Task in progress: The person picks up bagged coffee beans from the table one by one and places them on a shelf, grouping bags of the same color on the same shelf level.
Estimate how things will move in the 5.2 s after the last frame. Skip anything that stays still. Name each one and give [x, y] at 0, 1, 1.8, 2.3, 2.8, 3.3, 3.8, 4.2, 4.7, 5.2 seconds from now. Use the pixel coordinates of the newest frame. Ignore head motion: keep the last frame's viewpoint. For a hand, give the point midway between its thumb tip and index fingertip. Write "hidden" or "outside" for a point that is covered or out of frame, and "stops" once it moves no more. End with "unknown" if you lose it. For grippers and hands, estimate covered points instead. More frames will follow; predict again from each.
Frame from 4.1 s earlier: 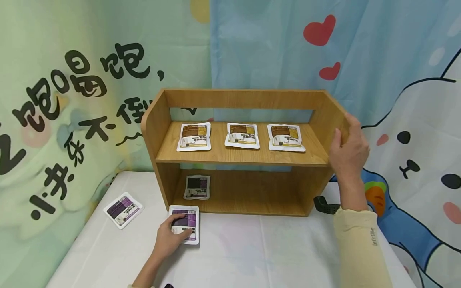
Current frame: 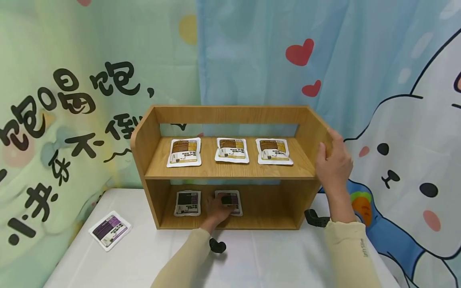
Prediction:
purple and white coffee bag: [110, 230] [110, 230] [111, 227] [110, 226] [115, 227] [124, 228] [136, 236] [142, 243] [185, 243] [218, 230]
left hand: [245, 196] [198, 224] [130, 224] [136, 217] [141, 216] [148, 218] [159, 225] [166, 232] [206, 232] [235, 220]

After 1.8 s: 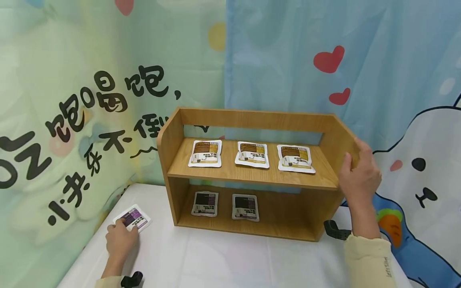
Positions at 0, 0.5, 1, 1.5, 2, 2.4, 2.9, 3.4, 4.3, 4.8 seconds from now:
purple and white coffee bag: [133, 220] [132, 219] [136, 220] [144, 222] [155, 231] [160, 238] [200, 243] [234, 234] [270, 220] [280, 212]
left hand: [150, 219] [155, 213] [160, 212] [166, 215] [176, 223] [183, 230] [221, 234] [251, 225] [286, 212] [297, 207]

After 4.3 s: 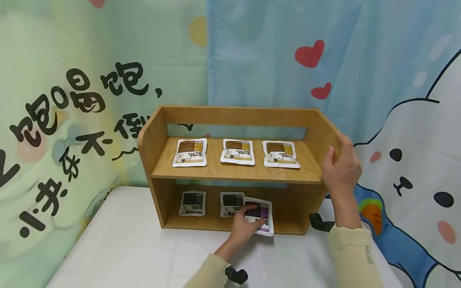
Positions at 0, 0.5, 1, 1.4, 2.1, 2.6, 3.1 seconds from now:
purple and white coffee bag: [258, 216] [268, 208] [268, 205] [269, 206] stops
left hand: [274, 208] [284, 202] [284, 200] [284, 202] [286, 203] [287, 200] [262, 214]

